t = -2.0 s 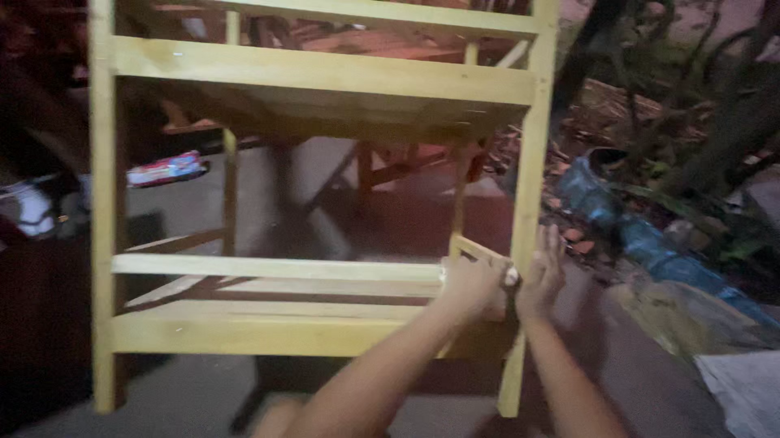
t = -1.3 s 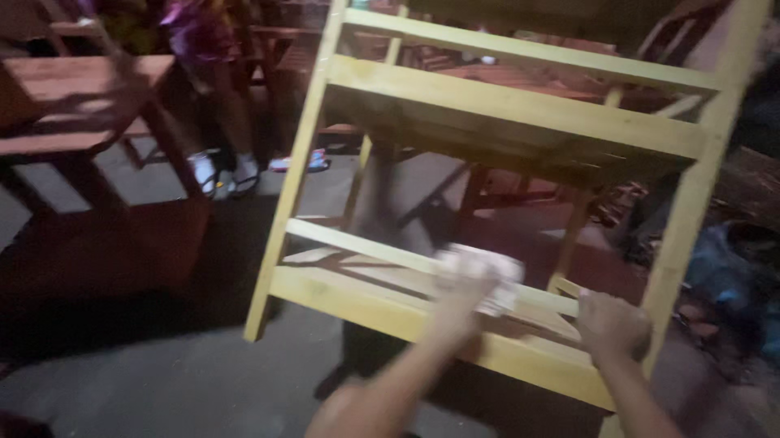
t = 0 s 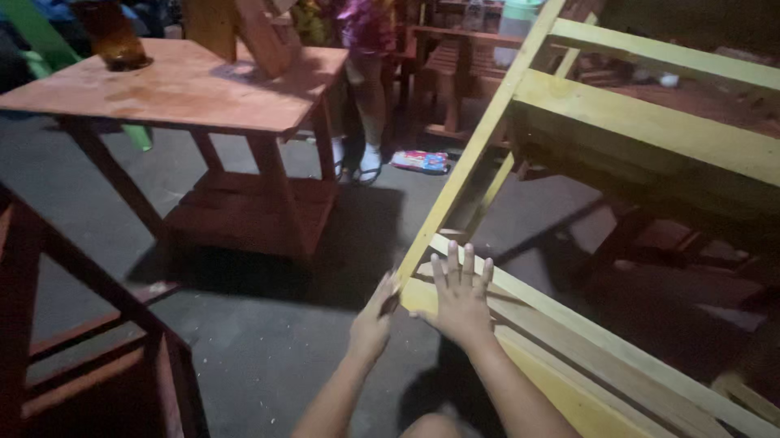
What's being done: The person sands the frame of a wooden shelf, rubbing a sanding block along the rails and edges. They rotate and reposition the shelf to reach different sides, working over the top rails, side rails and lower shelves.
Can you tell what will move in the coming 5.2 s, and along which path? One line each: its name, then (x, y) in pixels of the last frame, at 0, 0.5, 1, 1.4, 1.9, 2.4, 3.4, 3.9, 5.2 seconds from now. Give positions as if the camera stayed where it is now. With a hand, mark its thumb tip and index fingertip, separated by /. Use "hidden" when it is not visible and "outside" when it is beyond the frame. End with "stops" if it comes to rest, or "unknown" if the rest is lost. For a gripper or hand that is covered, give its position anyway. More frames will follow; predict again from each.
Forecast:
yellow wooden shelf: (628, 225) (625, 217) (632, 222) (632, 230) (637, 231) (633, 222) (620, 217) (613, 214) (613, 217)
folded sandpaper: (391, 296) (383, 302) (387, 292) (393, 283) (358, 269) (318, 276) (373, 305) (368, 297) (355, 323)
left hand: (391, 299)/(396, 270) (386, 302)/(383, 279) (391, 296)/(395, 269) (400, 282)/(399, 259) (354, 280)/(359, 259) (323, 287)/(317, 282) (380, 302)/(375, 275) (376, 295)/(373, 272) (379, 329)/(381, 318)
right hand: (410, 314)/(436, 251) (414, 306)/(411, 271) (421, 297)/(430, 260) (420, 300)/(432, 264) (428, 301)/(440, 261) (442, 300)/(463, 258) (439, 311)/(456, 267) (437, 306)/(447, 267) (433, 307)/(447, 270)

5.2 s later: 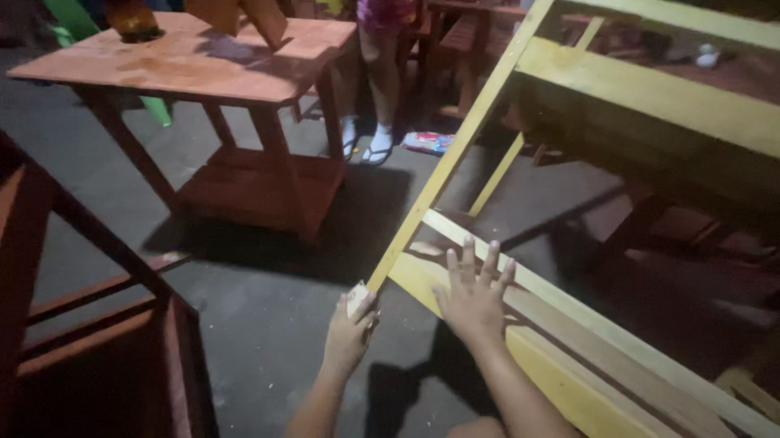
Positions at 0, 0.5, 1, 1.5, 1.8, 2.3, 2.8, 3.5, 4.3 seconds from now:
folded sandpaper: (360, 301) (365, 291) (380, 278) (370, 291) (379, 277) (363, 299) (318, 344) (386, 294) (376, 304)
left hand: (383, 308)/(386, 297) (383, 312)/(387, 293) (386, 310)/(392, 294) (373, 316)/(378, 304) (386, 308)/(387, 300) (379, 308)/(379, 291) (333, 337)/(334, 343) (381, 292)/(386, 280) (371, 305)/(374, 295)

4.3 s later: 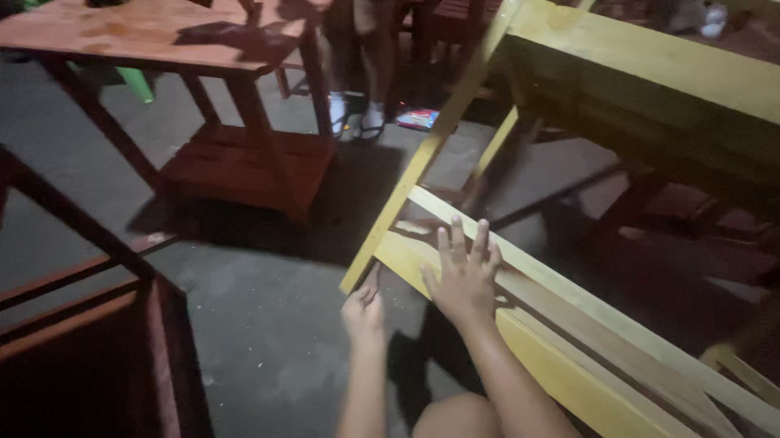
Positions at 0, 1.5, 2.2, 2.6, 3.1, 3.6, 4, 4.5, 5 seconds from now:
folded sandpaper: (369, 283) (362, 292) (328, 299) (371, 236) (378, 235) (384, 232) (373, 256) (402, 202) (393, 218)
left hand: (364, 285)/(368, 274) (354, 300)/(350, 286) (313, 312)/(306, 288) (380, 242)/(373, 224) (382, 239)/(381, 218) (387, 242)/(383, 220) (375, 270)/(376, 248) (404, 210)/(402, 200) (391, 231)/(391, 226)
right hand: (424, 268)/(444, 231) (425, 267)/(444, 229) (426, 264)/(445, 227) (429, 266)/(444, 230) (429, 271)/(446, 234) (428, 270)/(445, 231) (433, 262)/(452, 217) (439, 226)/(456, 223) (434, 234)/(455, 224)

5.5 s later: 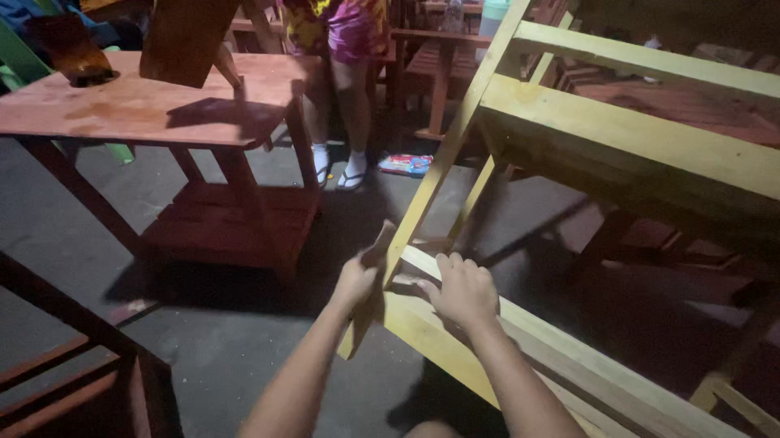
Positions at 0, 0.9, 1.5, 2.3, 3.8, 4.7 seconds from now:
folded sandpaper: (378, 248) (376, 276) (364, 307) (408, 229) (393, 250) (392, 260)
left hand: (384, 254)/(384, 245) (383, 294)/(385, 276) (364, 306)/(368, 285) (406, 232)/(404, 214) (395, 283)/(398, 261) (398, 286)/(398, 269)
right hand: (421, 286)/(443, 270) (421, 291)/(445, 264) (423, 297)/(445, 261) (439, 296)/(444, 257) (448, 296)/(447, 254) (447, 291)/(445, 251)

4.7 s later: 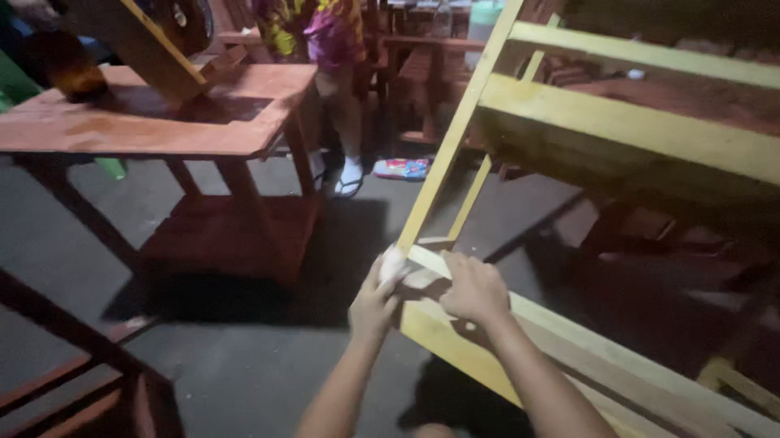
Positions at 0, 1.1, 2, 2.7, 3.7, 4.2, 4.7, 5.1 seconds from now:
yellow wooden shelf: (600, 225) (601, 222) (597, 219) (601, 222) (587, 207) (602, 227) (632, 250) (626, 246)
folded sandpaper: (392, 265) (400, 262) (362, 330) (409, 234) (350, 300) (402, 242) (418, 257) (383, 340)
left hand: (400, 291)/(399, 273) (406, 288)/(405, 278) (372, 335)/(357, 309) (419, 236)/(409, 214) (349, 317)/(343, 299) (399, 239)/(401, 246) (415, 267)/(417, 268) (383, 324)/(394, 332)
right hand: (450, 293)/(445, 253) (456, 291)/(447, 255) (455, 295)/(452, 256) (448, 301)/(447, 265) (424, 287)/(425, 253) (439, 295)/(442, 267) (463, 304)/(464, 284) (465, 300)/(464, 283)

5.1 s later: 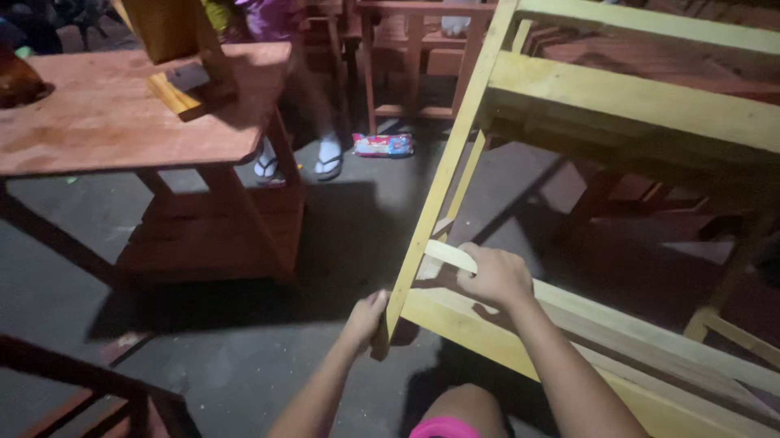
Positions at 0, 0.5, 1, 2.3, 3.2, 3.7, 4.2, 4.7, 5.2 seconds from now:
yellow wooden shelf: (615, 209) (620, 208) (625, 219) (632, 225) (632, 218) (630, 221) (622, 218) (626, 219) (628, 221)
folded sandpaper: (381, 319) (387, 338) (379, 374) (427, 232) (420, 245) (417, 242) (413, 245) (422, 223) (426, 197)
left hand: (380, 304)/(391, 309) (372, 311)/(393, 308) (381, 331)/(394, 341) (439, 261)/(446, 233) (427, 270)/(442, 237) (423, 268)/(435, 240) (416, 270)/(423, 241) (434, 258)/(451, 225) (433, 232)/(452, 200)
right hand: (464, 275)/(460, 258) (460, 279)/(459, 263) (464, 288)/(460, 271) (461, 292)/(462, 276) (441, 281)/(446, 272) (433, 279)/(436, 270) (435, 286)/(431, 265) (444, 278)/(449, 268) (443, 283)/(454, 272)

